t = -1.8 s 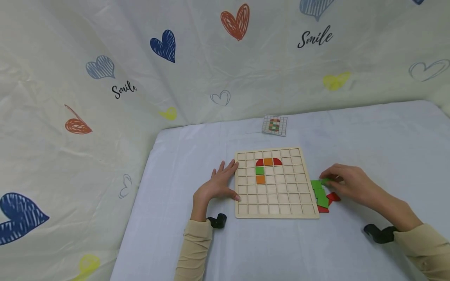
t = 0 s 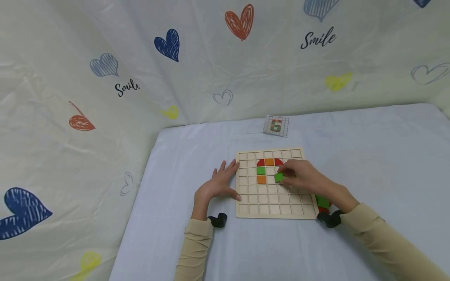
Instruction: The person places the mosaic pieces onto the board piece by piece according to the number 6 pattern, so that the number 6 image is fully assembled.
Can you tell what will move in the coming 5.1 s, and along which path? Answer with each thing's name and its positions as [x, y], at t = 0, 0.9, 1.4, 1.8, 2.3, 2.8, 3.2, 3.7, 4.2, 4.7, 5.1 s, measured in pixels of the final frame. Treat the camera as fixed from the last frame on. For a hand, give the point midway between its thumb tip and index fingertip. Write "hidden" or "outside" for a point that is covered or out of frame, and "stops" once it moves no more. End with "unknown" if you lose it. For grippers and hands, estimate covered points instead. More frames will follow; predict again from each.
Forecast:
red quarter-circle tile: [334, 198] [334, 198] [334, 198] [334, 198] [334, 198] [334, 198] [334, 197] [333, 194] [333, 190] [320, 182] [308, 181]
right hand: [286, 179] [278, 180] [286, 179] [303, 181] [319, 186] [334, 193] [341, 200] [338, 198] [337, 195] [325, 186] [312, 183]

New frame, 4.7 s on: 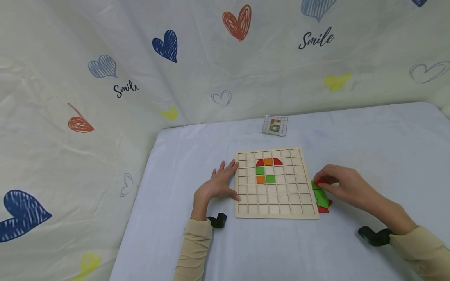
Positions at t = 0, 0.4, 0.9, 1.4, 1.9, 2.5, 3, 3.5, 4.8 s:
red quarter-circle tile: [319, 182] [307, 181] [291, 179] [281, 179] stops
right hand: [324, 186] [310, 183] [296, 179] [285, 178] [284, 178] [289, 178] [311, 184] [321, 187] [318, 183]

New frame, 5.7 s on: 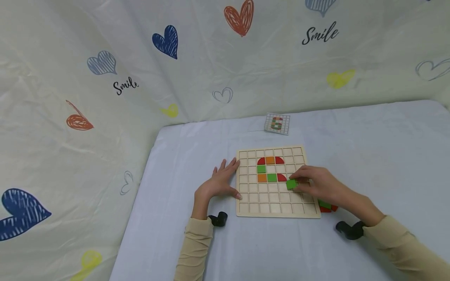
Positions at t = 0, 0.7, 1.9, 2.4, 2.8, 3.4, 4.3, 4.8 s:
red quarter-circle tile: [335, 208] [335, 208] [335, 208] [336, 205] [337, 201] [341, 202] [328, 196] [306, 197]
right hand: [298, 187] [290, 189] [331, 193] [339, 207] [340, 204] [345, 208] [331, 202] [311, 199]

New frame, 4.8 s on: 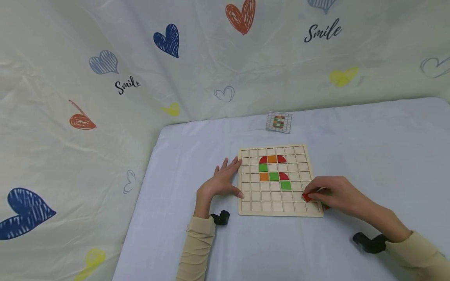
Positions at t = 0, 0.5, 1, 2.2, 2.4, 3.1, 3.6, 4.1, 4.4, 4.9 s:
red quarter-circle tile: [307, 197] [290, 195] [287, 195] stops
green square tile: [327, 201] [327, 201] [327, 201] [327, 201] [327, 201] [327, 200] [327, 197] [314, 193] [301, 191] [289, 193]
right hand: [313, 198] [297, 196] [293, 197] [317, 196] [326, 198] [330, 204] [330, 199] [319, 195] [310, 192] [295, 196]

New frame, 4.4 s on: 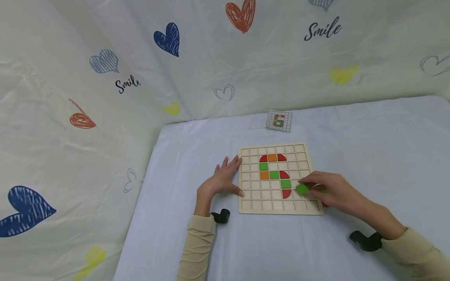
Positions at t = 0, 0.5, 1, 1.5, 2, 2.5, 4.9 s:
green square tile: [302, 190] [289, 191] [278, 193] stops
green square tile: [326, 191] [326, 191] [326, 191] [326, 191] [326, 191] [326, 191] [336, 198]
right hand: [310, 190] [296, 194] [285, 196] [285, 196] [302, 195] [318, 196] [332, 204]

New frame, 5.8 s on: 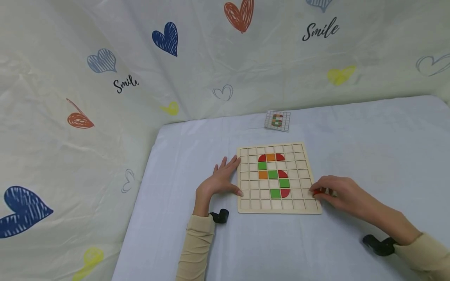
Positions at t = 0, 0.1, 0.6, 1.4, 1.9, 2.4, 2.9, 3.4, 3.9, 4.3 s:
red quarter-circle tile: [319, 191] [315, 190] [300, 187] [275, 191] [265, 191] stops
right hand: [319, 196] [317, 195] [302, 193] [280, 193] [272, 191] [271, 194] [269, 194] [270, 196] [282, 194] [304, 194]

